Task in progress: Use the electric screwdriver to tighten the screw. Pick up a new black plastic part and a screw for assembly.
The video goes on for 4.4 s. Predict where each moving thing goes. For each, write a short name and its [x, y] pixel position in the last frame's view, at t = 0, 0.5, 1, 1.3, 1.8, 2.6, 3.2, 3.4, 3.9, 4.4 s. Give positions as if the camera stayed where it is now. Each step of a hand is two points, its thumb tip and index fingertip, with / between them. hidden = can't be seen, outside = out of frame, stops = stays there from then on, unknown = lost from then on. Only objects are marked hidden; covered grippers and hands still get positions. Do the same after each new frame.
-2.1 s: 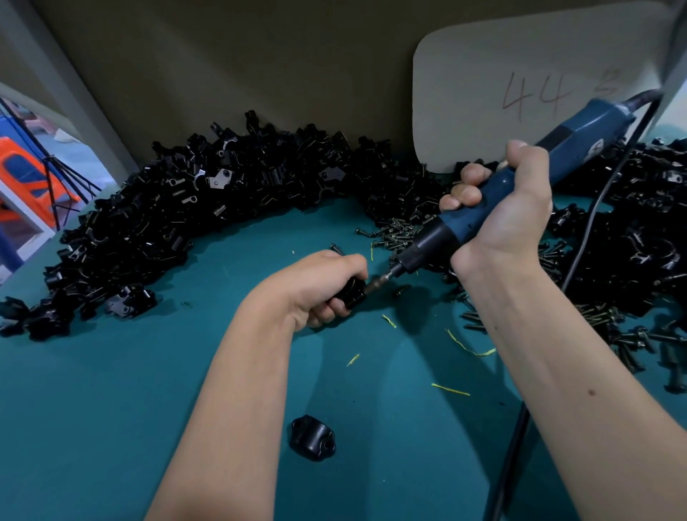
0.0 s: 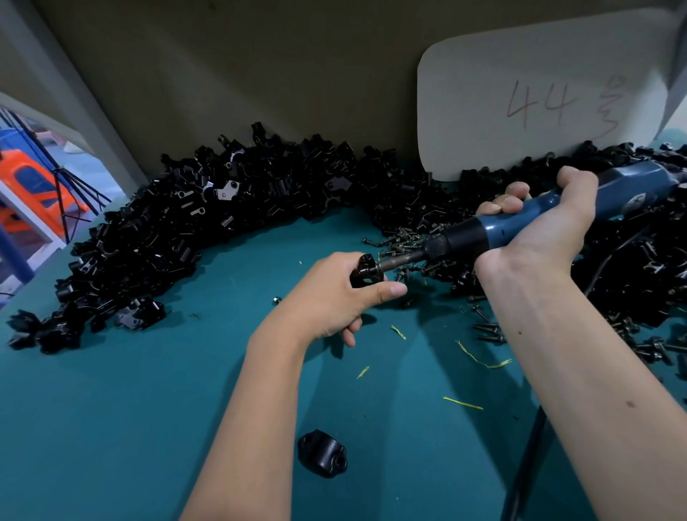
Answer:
blue electric screwdriver: [524, 219] [518, 222] [511, 225] [509, 227] [507, 230] [522, 224] [533, 207] [485, 229] [389, 299] [379, 316]
assembled black ring clamp: [365, 272] [365, 270] [360, 271] [359, 272] [358, 274] [370, 260] [327, 246] [286, 243] [310, 253] [367, 229]
left hand: [403, 288]/[379, 290] [397, 276]/[371, 273] [389, 276]/[362, 272] [389, 277]/[362, 271] [383, 277]/[360, 272] [377, 266]/[366, 249] [356, 234]/[333, 235] [311, 222]/[310, 241] [283, 225]/[311, 255] [330, 200]/[356, 223]
right hand: [551, 169]/[538, 181] [537, 175]/[535, 186] [525, 183]/[529, 192] [522, 185]/[525, 195] [516, 189]/[521, 204] [539, 182]/[543, 196] [577, 143]/[536, 172] [486, 153]/[482, 184] [364, 251]/[396, 263] [355, 228]/[356, 234]

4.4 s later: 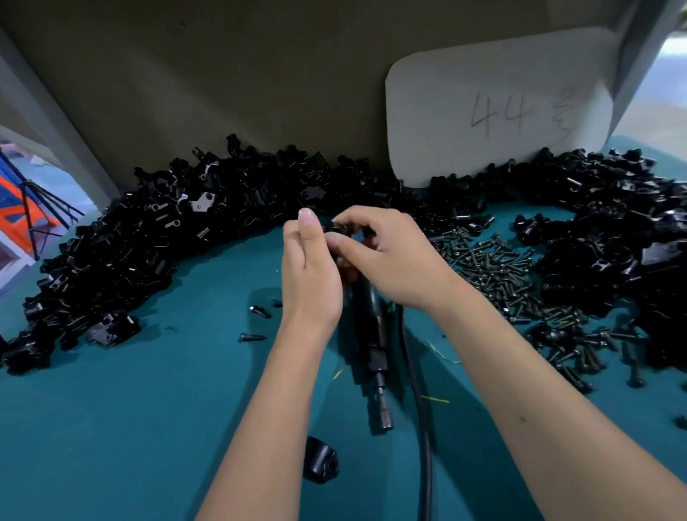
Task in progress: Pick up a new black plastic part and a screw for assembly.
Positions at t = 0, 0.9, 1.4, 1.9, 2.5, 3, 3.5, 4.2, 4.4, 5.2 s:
black clamp half with tab: hidden hidden hidden hidden hidden [263, 225] [275, 231] [340, 240] [344, 237] [349, 231]
curved black clamp cap: hidden hidden [450, 186] [282, 233] [286, 226] [287, 227] [344, 221] [373, 225] [374, 223] [366, 225]
left hand: [302, 210]/[328, 231] [512, 229]/[517, 212] [390, 216]/[398, 209] [270, 240]/[255, 213] [253, 218]/[255, 196] [268, 239]/[249, 223] [280, 205]/[299, 234] [347, 255]/[334, 223] [356, 254]/[338, 227] [356, 240]/[350, 218]
right hand: [327, 236]/[329, 241] [533, 197]/[526, 200] [456, 201]/[449, 182] [276, 236]/[257, 229] [280, 233]/[266, 225] [282, 234]/[269, 223] [341, 224]/[337, 202] [373, 227]/[372, 207] [379, 210]/[370, 200] [375, 212]/[354, 213]

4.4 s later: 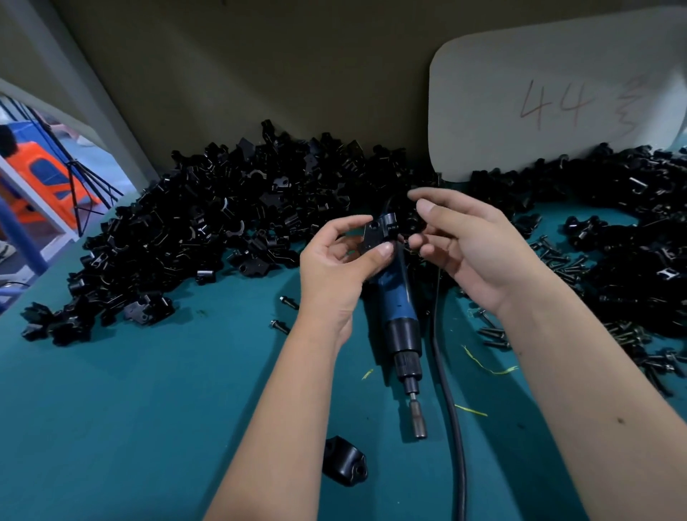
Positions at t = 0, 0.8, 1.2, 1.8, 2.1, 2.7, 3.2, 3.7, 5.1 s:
black clamp half with tab: [379, 232] [386, 226] [378, 224] [377, 234] [387, 240] [395, 244] [402, 244] [402, 241] [389, 238]
curved black clamp cap: [412, 219] [403, 220] [392, 224] [392, 231] [403, 237] [412, 236] [416, 244] [417, 240] [398, 228]
dark metal screw: hidden hidden hidden hidden hidden [511, 266] [405, 221] [399, 214] [385, 218]
left hand: [390, 251]/[373, 221] [393, 236]/[388, 212] [383, 232]/[376, 218] [382, 237]/[381, 231] [392, 242]/[394, 237] [406, 237]/[400, 231] [412, 245]/[404, 233] [411, 241]/[398, 230] [410, 237]/[397, 230]
right hand: [418, 205]/[410, 194] [414, 207]/[391, 208] [390, 224]/[383, 208] [388, 240]/[390, 238] [396, 248]/[404, 251] [511, 261]/[521, 265] [407, 213]/[429, 223] [404, 205]/[429, 222] [438, 204]/[443, 195]

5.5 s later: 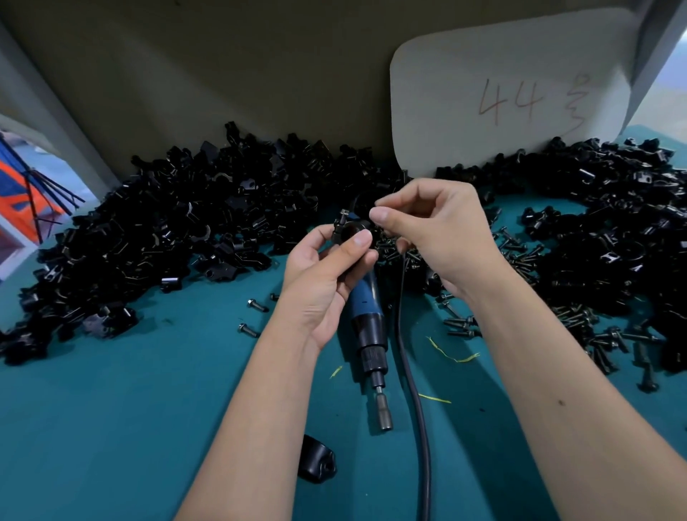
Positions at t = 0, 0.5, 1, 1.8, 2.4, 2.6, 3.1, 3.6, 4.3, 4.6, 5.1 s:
black clamp half with tab: [348, 235] [337, 235] [337, 244] [332, 252] [335, 246] [329, 240] [334, 235] [314, 257] [324, 251] [326, 258] [338, 250]
curved black clamp cap: [357, 226] [345, 223] [344, 222] [344, 230] [343, 225] [336, 220] [340, 223] [327, 233] [334, 234] [336, 240] [348, 230]
dark metal screw: [342, 217] [332, 215] [329, 213] [329, 215] [329, 214] [318, 211] [328, 212] [309, 224] [313, 225] [317, 228] [334, 224]
dark metal screw: [375, 215] [358, 215] [357, 212] [354, 221] [353, 217] [353, 216] [363, 211] [373, 206] [376, 219] [356, 226] [370, 218]
left hand: [367, 236]/[357, 229] [356, 234]/[348, 228] [353, 230]/[352, 224] [343, 234]/[350, 232] [347, 233]/[350, 230] [345, 226]/[336, 227] [353, 231]/[340, 227] [328, 240]/[338, 240] [337, 226]/[329, 238] [342, 234]/[322, 247] [333, 231]/[343, 235]
right hand: [371, 213]/[381, 213] [358, 214]/[364, 217] [348, 201]/[362, 221] [357, 204]/[337, 215] [344, 203]/[362, 222] [379, 176]/[349, 209] [348, 204]/[360, 227] [384, 198]/[364, 198] [383, 212]/[375, 211] [361, 219]/[356, 216] [382, 205]/[376, 205]

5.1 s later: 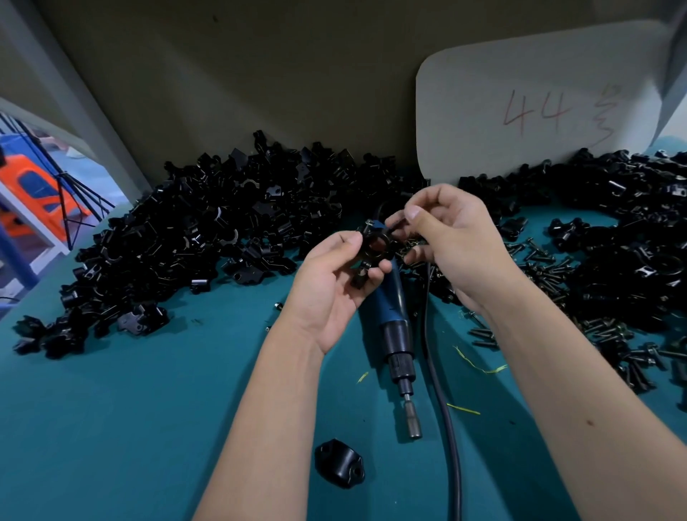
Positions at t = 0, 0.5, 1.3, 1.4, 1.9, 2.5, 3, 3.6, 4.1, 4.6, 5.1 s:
black clamp half with tab: [366, 257] [372, 245] [368, 244] [368, 244] [371, 251] [373, 253] [379, 260] [376, 260] [377, 258] [384, 259] [360, 249]
curved black clamp cap: [377, 237] [384, 241] [381, 245] [381, 245] [385, 240] [388, 244] [393, 257] [390, 258] [392, 255] [398, 251] [375, 236]
dark metal screw: [363, 231] hidden hidden hidden hidden hidden hidden hidden hidden hidden [360, 266]
dark metal screw: [398, 226] [378, 224] [375, 223] [374, 223] [380, 226] [376, 228] hidden hidden [378, 239] [382, 237] [388, 234]
left hand: [362, 238]/[371, 242] [377, 244]/[379, 228] [375, 242]/[374, 230] [375, 241]/[373, 233] [376, 244]/[374, 236] [378, 248]/[378, 240] [387, 259]/[380, 249] [384, 257]/[376, 250] [384, 256]/[374, 249] [395, 258]/[386, 249] [367, 243]/[368, 237]
right hand: [411, 213]/[405, 214] [386, 229]/[381, 226] [382, 232]/[379, 226] [384, 225]/[380, 232] [392, 221]/[383, 223] [386, 224]/[381, 225] [378, 214]/[413, 258] [376, 224]/[396, 257] [384, 222]/[405, 254] [385, 217]/[410, 257] [446, 247]/[427, 249]

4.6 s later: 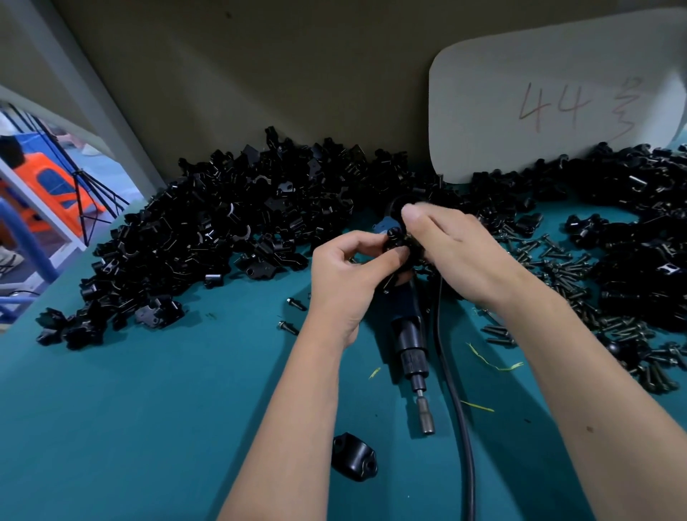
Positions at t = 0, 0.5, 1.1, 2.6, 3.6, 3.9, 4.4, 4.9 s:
black clamp half with tab: [397, 255] [373, 245] [381, 242] [374, 250] [372, 242] [370, 238] [366, 249] [371, 252]
curved black clamp cap: [411, 247] [388, 232] [393, 235] [385, 231] [378, 223] [376, 223] [379, 228] [383, 231]
dark metal screw: hidden [373, 262] [372, 228] [366, 220] [366, 217] [362, 214] [360, 219] [367, 220]
dark metal screw: [395, 233] [401, 229] [408, 225] [396, 218] stops
left hand: [408, 254]/[399, 245] [380, 239]/[381, 232] [398, 243]/[391, 236] [388, 236]/[392, 234] [389, 236]/[377, 235] [389, 236]/[374, 230] [378, 235]/[384, 233] [384, 240]/[391, 239]
right hand: [399, 213]/[424, 253] [460, 243]/[440, 245] [404, 207]/[426, 202] [398, 207]/[381, 218] [389, 210]/[394, 220] [387, 209]/[398, 222] [397, 212]/[377, 214] [394, 207]/[390, 220]

